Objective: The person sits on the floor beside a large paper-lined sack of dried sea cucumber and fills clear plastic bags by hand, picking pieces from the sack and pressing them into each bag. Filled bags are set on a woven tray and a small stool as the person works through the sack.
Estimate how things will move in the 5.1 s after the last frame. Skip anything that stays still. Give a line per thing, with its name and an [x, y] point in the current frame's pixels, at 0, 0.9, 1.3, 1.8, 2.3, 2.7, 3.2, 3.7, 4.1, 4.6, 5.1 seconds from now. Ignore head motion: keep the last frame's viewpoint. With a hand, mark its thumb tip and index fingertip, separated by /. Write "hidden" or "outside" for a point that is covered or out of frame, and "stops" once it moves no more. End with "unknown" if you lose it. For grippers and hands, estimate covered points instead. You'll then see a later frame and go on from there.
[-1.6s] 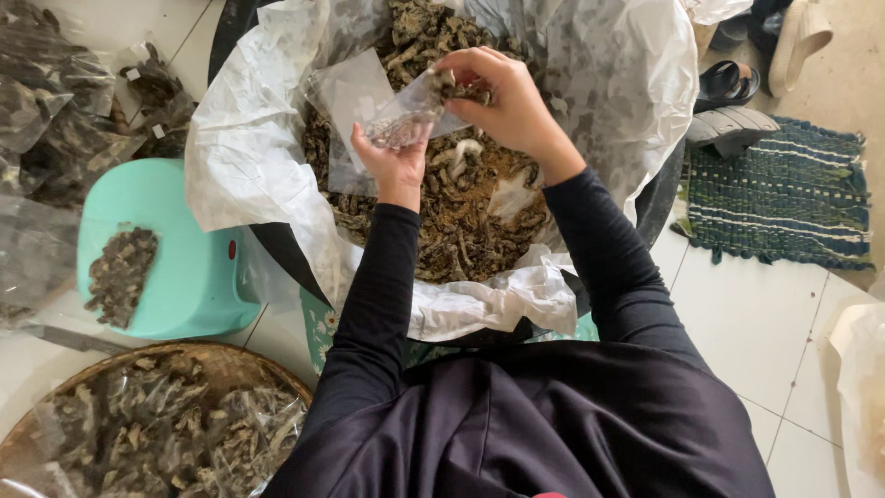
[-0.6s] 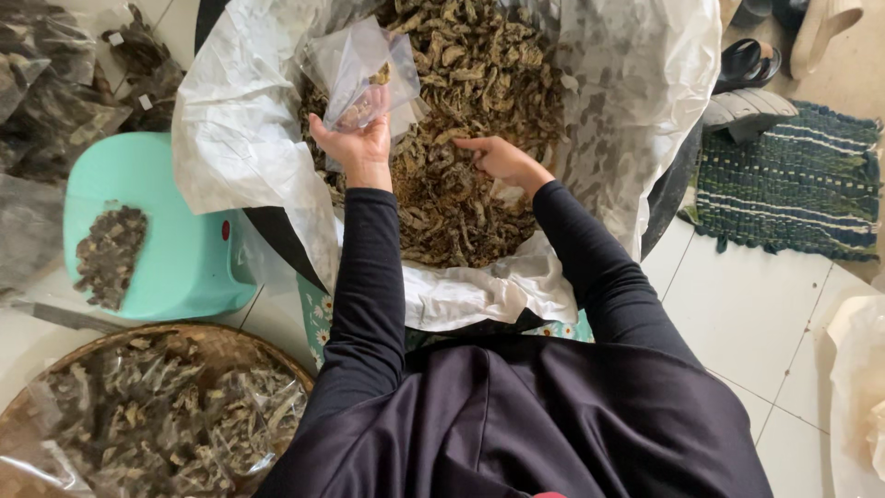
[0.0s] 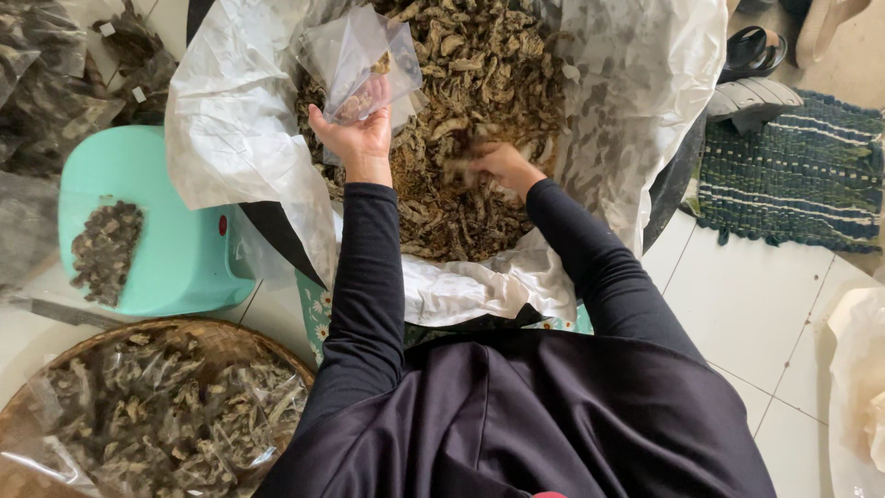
clear plastic bag: [366, 75] [370, 70] [372, 70] [377, 67] [413, 81] [395, 79] [407, 81] [411, 80] [418, 79] [417, 85] [430, 71]
large handful of dried sea cucumber: hidden hidden hidden hidden hidden hidden hidden [514, 93] [513, 67] [489, 75] [497, 27]
small dried sea cucumber pieces: hidden [445, 170] [472, 131] [470, 119] [460, 57] hidden hidden hidden hidden hidden hidden
left hand: [307, 104]/[344, 68] [311, 102]/[346, 71] [312, 101]/[343, 68] [317, 100]/[351, 78] [348, 88]/[380, 70] [334, 97]/[349, 63] [336, 95]/[358, 65] [346, 94]/[365, 66] [360, 98]/[380, 70] [357, 95]/[380, 69] [371, 98]/[402, 71]
right hand: [459, 164]/[461, 146] [443, 172]/[433, 151] [441, 139]/[451, 122] [454, 129]/[461, 111] [479, 46]/[480, 40] [481, 45]/[509, 41] [408, 192]/[442, 126] [523, 110]/[529, 74] [522, 94]/[527, 42] [502, 95]/[503, 50] [485, 52]/outside

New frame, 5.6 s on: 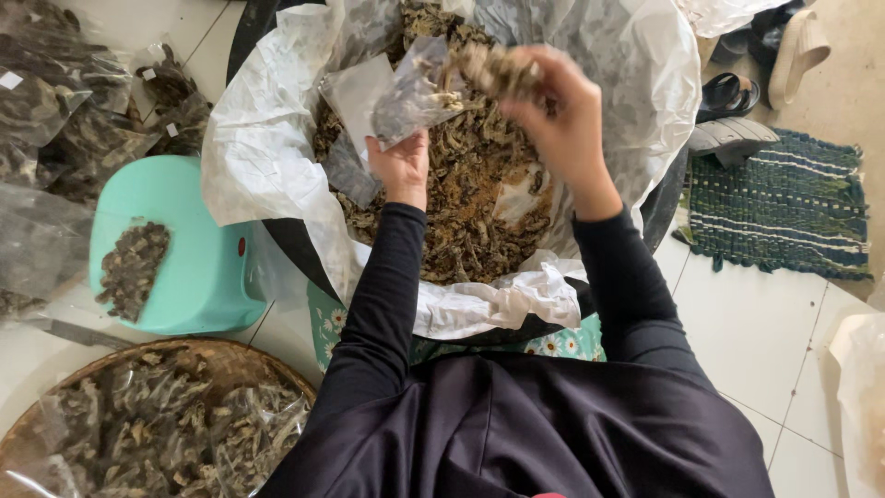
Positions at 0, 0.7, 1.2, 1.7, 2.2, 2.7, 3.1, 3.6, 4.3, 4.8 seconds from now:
clear plastic bag: [412, 94] [423, 107] [414, 107] [399, 102] [376, 116] [156, 317] [90, 433] outside hidden hidden
round woven tray: [155, 433] [155, 433] [155, 433] [155, 433] [155, 433] [155, 433] [155, 433] [155, 433] outside outside
large handful of dried sea cucumber: [501, 73] [451, 116] hidden hidden hidden hidden hidden hidden hidden hidden
left hand: [360, 125]/[385, 98] [359, 111]/[385, 91] [370, 99]/[391, 90] [339, 97]/[358, 96] [334, 101]/[345, 86] [173, 309]/[183, 285] [87, 441]/[85, 403] outside outside outside
right hand: [500, 99]/[512, 58] [475, 135]/[464, 96] [480, 111]/[471, 107] [465, 142]/[455, 130] [432, 153]/[414, 134] [229, 330]/[204, 329] [161, 401]/[89, 441] [366, 157]/[351, 145] [402, 188]/[394, 183] [402, 192]/[395, 186]

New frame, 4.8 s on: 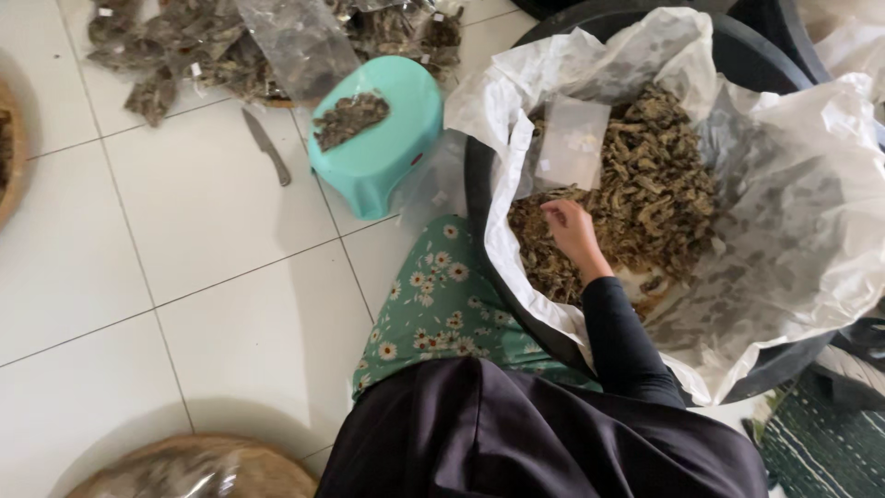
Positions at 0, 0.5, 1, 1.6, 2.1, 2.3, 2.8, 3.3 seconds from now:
clear plastic bag: [523, 170] [523, 170] [503, 157] [605, 153] [640, 157] [636, 160] [694, 187] [694, 229]
left hand: [220, 413]/[208, 435] [309, 188]/[282, 181] [518, 165]/[512, 153] [622, 139]/[596, 152] [636, 199]/[638, 167] [640, 197]/[657, 154] [659, 207]/[684, 170] [656, 229]/[691, 192]
right hand: [546, 211]/[543, 203] [582, 204]/[578, 192] [670, 227]/[669, 220] [643, 219]/[644, 198] [645, 223]/[653, 196] [650, 219]/[668, 191] [660, 217]/[688, 193] [680, 230]/[703, 198]

